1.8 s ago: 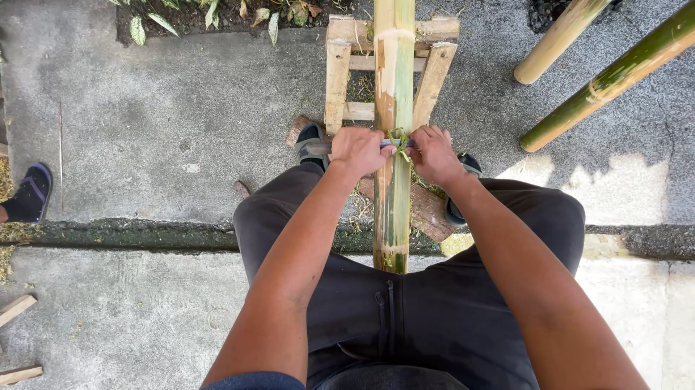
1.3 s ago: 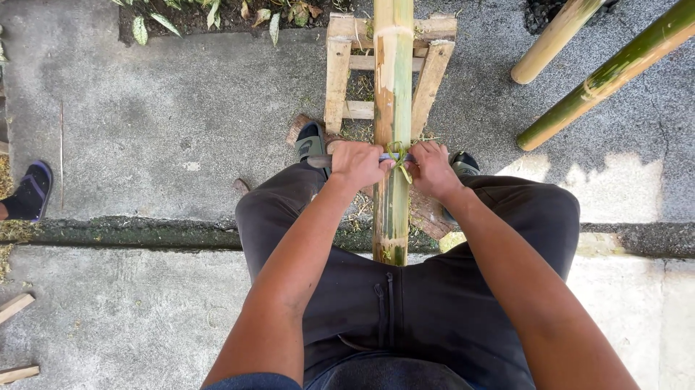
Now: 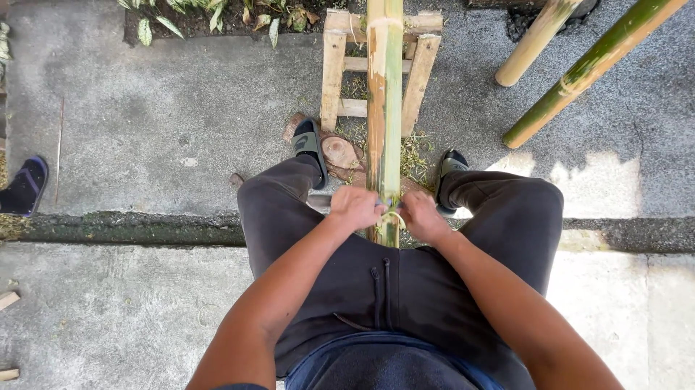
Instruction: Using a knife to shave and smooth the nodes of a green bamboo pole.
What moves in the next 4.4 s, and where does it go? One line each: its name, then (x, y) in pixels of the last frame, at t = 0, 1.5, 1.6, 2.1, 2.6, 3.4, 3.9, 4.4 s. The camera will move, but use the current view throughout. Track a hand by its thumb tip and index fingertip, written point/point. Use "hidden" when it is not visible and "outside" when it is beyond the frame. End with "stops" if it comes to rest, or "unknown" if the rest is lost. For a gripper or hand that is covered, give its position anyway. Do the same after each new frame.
knife with dark handle: (375, 204) (387, 183) (381, 187) (366, 176) (359, 68) (361, 68) (364, 94) (370, 98)
small black blade-grip pad: hidden (435, 173) (453, 175) (401, 170) (403, 65) (398, 66) (401, 92) hidden
left hand: (384, 205)/(370, 205) (387, 192)/(385, 190) (376, 193)/(376, 191) (368, 177)/(355, 181) (377, 74)/(357, 75) (380, 73)/(360, 75) (383, 100)/(362, 102) (387, 98)/(365, 106)
right hand: (401, 212)/(403, 205) (420, 190)/(425, 166) (437, 175)/(443, 163) (389, 171)/(396, 163) (389, 72)/(397, 66) (389, 71)/(396, 65) (393, 98)/(397, 92) (394, 103)/(403, 99)

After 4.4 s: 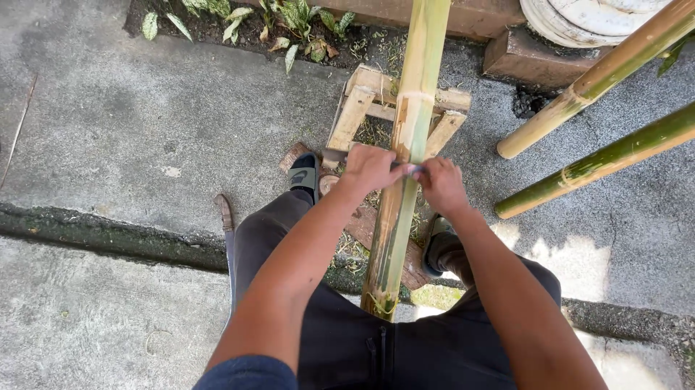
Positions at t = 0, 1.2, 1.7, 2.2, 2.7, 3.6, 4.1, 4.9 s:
knife with dark handle: (391, 166) (390, 141) (390, 140) (387, 167) (385, 198) (375, 257) (374, 280) (372, 205)
small black blade-grip pad: hidden (426, 149) (425, 148) (421, 176) hidden hidden hidden (426, 239)
left hand: (410, 172)/(385, 173) (411, 155)/(382, 150) (410, 157)/(381, 152) (406, 180)/(383, 174) (403, 210)/(379, 204) (395, 269)/(372, 261) (391, 294)/(370, 287) (373, 210)/(355, 225)
right hand: (414, 176)/(423, 172) (417, 152)/(423, 150) (417, 152)/(422, 149) (412, 181)/(417, 175) (410, 209)/(414, 204) (402, 267)/(407, 263) (403, 293)/(406, 288) (420, 244)/(435, 231)

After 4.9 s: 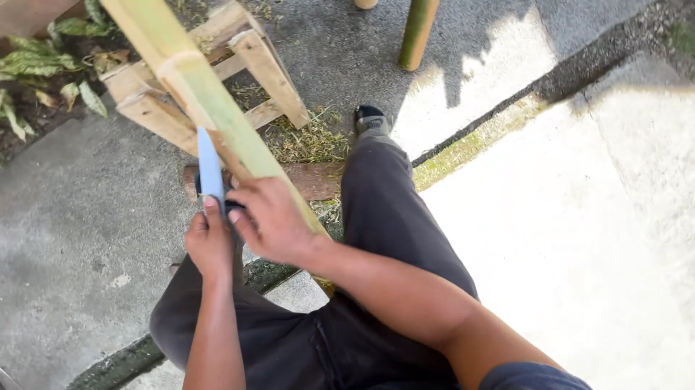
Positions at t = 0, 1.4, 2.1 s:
knife with dark handle: (213, 193) (219, 175) (201, 163)
small black blade-grip pad: (233, 207) (308, 193) hidden
left hand: (212, 199)/(222, 220) (236, 170)/(228, 193) (189, 160)/(193, 183)
right hand: (235, 215)/(232, 194) (287, 188)/(289, 174) (250, 168)/(249, 156)

